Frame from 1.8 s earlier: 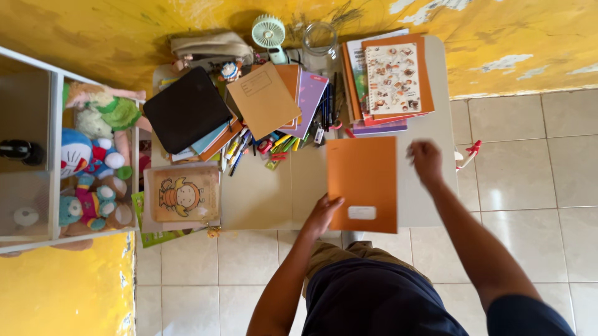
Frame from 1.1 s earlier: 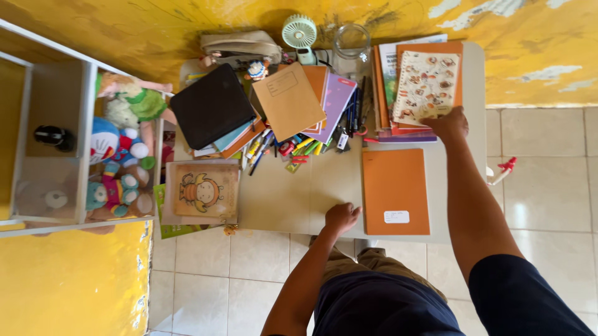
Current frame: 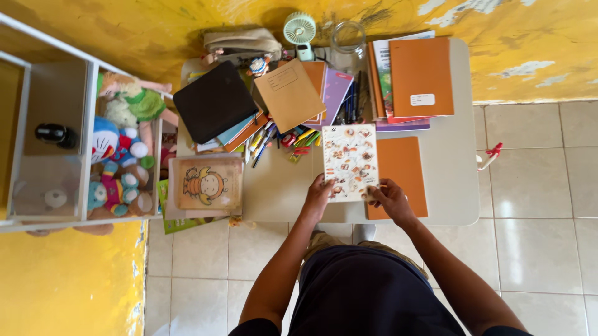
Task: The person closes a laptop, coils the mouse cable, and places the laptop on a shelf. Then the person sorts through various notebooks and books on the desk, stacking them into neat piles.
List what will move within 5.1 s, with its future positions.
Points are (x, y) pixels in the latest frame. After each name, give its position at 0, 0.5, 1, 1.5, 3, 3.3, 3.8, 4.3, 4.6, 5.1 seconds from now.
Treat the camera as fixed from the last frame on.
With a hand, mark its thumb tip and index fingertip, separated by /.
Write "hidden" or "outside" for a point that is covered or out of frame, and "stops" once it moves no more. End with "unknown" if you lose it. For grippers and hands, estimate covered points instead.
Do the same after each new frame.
cream patterned spiral notebook: (350, 162) (310, 184) (311, 186) (309, 184) (309, 184) (310, 186) (291, 184) (269, 183) stops
orange notebook with white label: (421, 77) (421, 77) (421, 77) (435, 59) (399, 171) (392, 168) stops
illustrated school textbook: (382, 65) (382, 65) (382, 65) (382, 65) (382, 65) (417, 73) (406, 72) (411, 72) (368, 137) (315, 176)
left hand: (333, 181)/(334, 175) (299, 200)/(297, 202) (319, 192)/(315, 184) (322, 192)/(316, 181) (367, 183)/(357, 180) (342, 192)/(336, 182) (317, 194)/(311, 176) (299, 183)/(292, 171) (313, 158)/(332, 156) (295, 181)/(296, 176)
right hand: (372, 188)/(373, 185) (375, 180)/(375, 176) (449, 112)/(462, 109) (454, 92)/(458, 92) (422, 165)/(429, 164) (434, 107)/(453, 99) (425, 105)/(447, 102) (433, 106)/(431, 109) (397, 177)/(393, 174) (397, 155)/(382, 157)

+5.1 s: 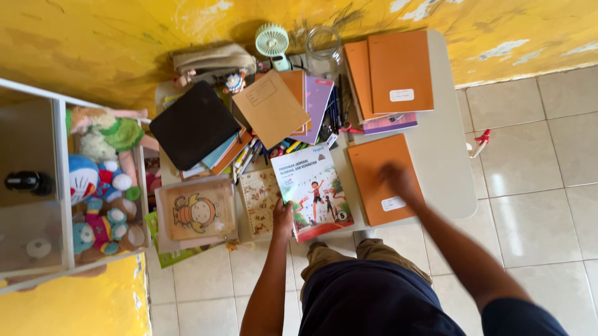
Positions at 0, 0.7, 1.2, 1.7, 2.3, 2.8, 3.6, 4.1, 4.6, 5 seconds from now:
orange notebook with white label: (400, 72) (399, 71) (402, 81) (392, 177) (391, 179) (401, 192) (401, 192) hidden hidden hidden
orange notebook with white label: (358, 78) (358, 78) (358, 78) (358, 78) (358, 78) (394, 75) (404, 145) (378, 183) (382, 180) (382, 180)
left hand: (292, 199)/(292, 194) (291, 197)/(281, 190) (319, 181)/(319, 178) (363, 194)/(359, 202) (362, 195)/(356, 205) (360, 191)/(352, 198) (349, 182)/(356, 192) (362, 190)/(350, 184) (363, 185)/(354, 179) (365, 175)/(356, 174)
right hand: (391, 160)/(377, 164) (426, 97)/(426, 98) (431, 114)/(426, 109) (422, 203)/(416, 196) (417, 143)/(421, 143) (403, 108)/(417, 105) (434, 174)/(430, 170) (405, 206)/(416, 198) (411, 137)/(421, 133) (396, 110)/(413, 103)

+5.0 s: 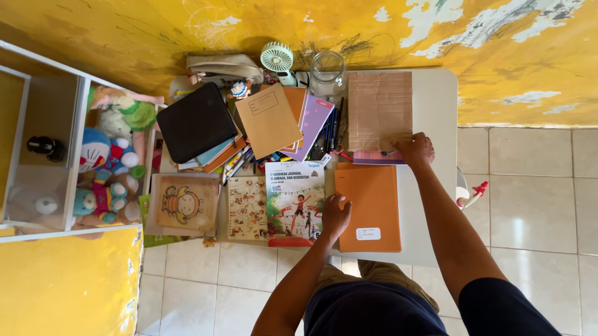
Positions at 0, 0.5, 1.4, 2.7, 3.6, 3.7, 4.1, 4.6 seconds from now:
brown cardboard sheet: (380, 111) (383, 132) (288, 209) (295, 197) stops
pink bunny truck notebook: (376, 155) (376, 155) (376, 155) (398, 131) (439, 142) (442, 142) (441, 134) (453, 133)
purple capybara notebook: hidden hidden (364, 109) (364, 109) (381, 115) (380, 114) (403, 123) (417, 157)
left hand: (349, 201)/(343, 198) (345, 197)/(331, 188) (272, 216)/(270, 213) (366, 155)/(369, 160) (362, 139)/(349, 140) (357, 135)/(348, 137) (386, 146)/(389, 138) (368, 136)/(350, 137)
right hand: (394, 143)/(414, 139) (412, 156)/(410, 154) (394, 177)/(400, 175) (415, 148)/(411, 146) (450, 162)/(444, 158) (451, 162)/(444, 158) (450, 154)/(445, 147) (460, 159)/(460, 149)

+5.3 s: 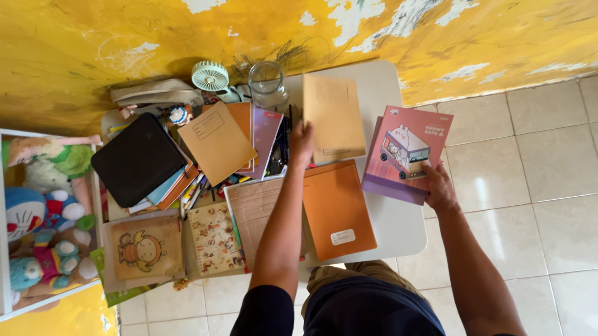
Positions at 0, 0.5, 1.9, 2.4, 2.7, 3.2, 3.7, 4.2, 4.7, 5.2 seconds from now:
pink bunny truck notebook: (407, 153) (406, 110) (400, 84) hidden hidden hidden hidden hidden hidden hidden
purple capybara notebook: (376, 163) (370, 180) (368, 165) hidden hidden hidden hidden hidden hidden hidden
tan kraft notebook: (334, 119) (368, 134) (365, 118) (359, 132) (359, 132) (359, 125) (355, 110) (342, 119) stops
tan kraft notebook: hidden (321, 124) (328, 110) hidden hidden hidden hidden hidden hidden hidden
tan kraft notebook: (217, 143) (217, 143) (217, 143) (217, 143) (217, 143) (217, 143) (217, 143) (216, 145) (195, 151) (293, 146)
left hand: (312, 123)/(311, 128) (343, 145)/(340, 143) (345, 131)/(338, 126) (343, 142)/(334, 129) (346, 140)/(335, 128) (342, 138)/(334, 126) (334, 136)/(322, 129) (213, 177)/(210, 186) (211, 178)/(215, 176) (253, 168)/(250, 169)
right hand: (425, 162)/(420, 154) (404, 133)/(390, 131) (384, 124)/(387, 101) (371, 137)/(376, 117) (372, 135)/(377, 113) (369, 131)/(375, 121) (375, 116)/(375, 114) (375, 118)/(383, 109) (288, 167)/(287, 163) (342, 150)/(345, 152)

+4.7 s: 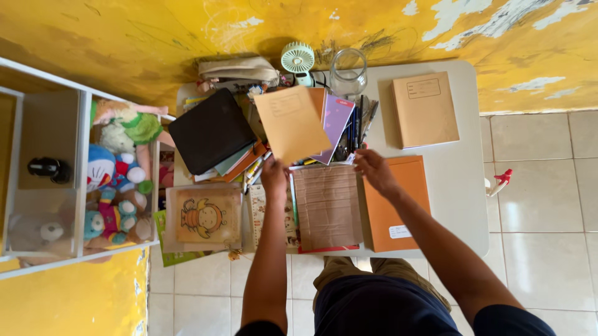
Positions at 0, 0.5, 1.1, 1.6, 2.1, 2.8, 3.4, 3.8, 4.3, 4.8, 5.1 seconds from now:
tan kraft notebook: (292, 125) (399, 125) (440, 97) (467, 58) (467, 58) hidden hidden hidden hidden hidden hidden
small stained orange notebook: (317, 101) (317, 101) (295, 120) (329, 131) (410, 121) (427, 108) (427, 108) hidden hidden hidden hidden
brown bunny cafe notebook: hidden hidden hidden (293, 120) (293, 120) (296, 115) (391, 137) (435, 103) (448, 100) stops
purple capybara notebook: (336, 125) (336, 125) (336, 125) (336, 125) (336, 125) (336, 125) (336, 125) (315, 126) (308, 128) (381, 130) (403, 129)
left hand: (280, 158)/(282, 157) (319, 153)/(315, 154) (291, 135)/(266, 127) (309, 148)/(309, 145) (290, 144)/(275, 140) (274, 131)/(274, 136) (324, 151)/(317, 153) (309, 142)/(284, 125) (291, 134)/(290, 136) (385, 174)/(385, 157) (372, 164)/(353, 155)
right hand: (358, 154)/(355, 151) (412, 143)/(413, 146) (444, 128)/(460, 115) (376, 142)/(370, 135) (437, 134)/(440, 118) (434, 115)/(437, 107) (408, 145)/(407, 135) (450, 113)/(449, 100) (419, 123)/(422, 118) (396, 146)/(381, 141) (425, 144)/(415, 134)

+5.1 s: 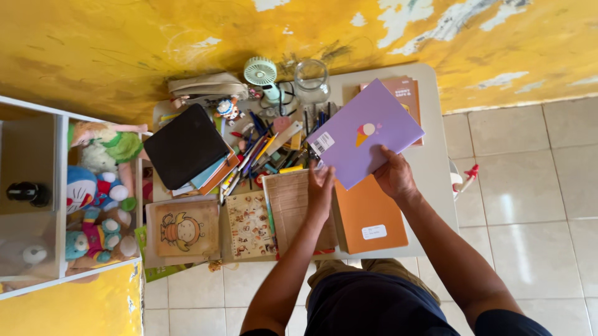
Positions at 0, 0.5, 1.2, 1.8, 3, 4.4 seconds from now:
purple capybara notebook: (365, 133) (389, 131) (411, 112) (400, 102) (418, 93) (398, 94)
left hand: (335, 169)/(320, 161) (385, 181)/(377, 158) (371, 130)/(375, 136) (374, 125)/(360, 129) (383, 127)/(374, 117) (378, 114)/(364, 105)
right hand: (384, 147)/(376, 138) (376, 165)/(370, 142) (421, 123)/(418, 117) (401, 115)/(415, 117) (413, 123)/(414, 109) (408, 111)/(411, 106)

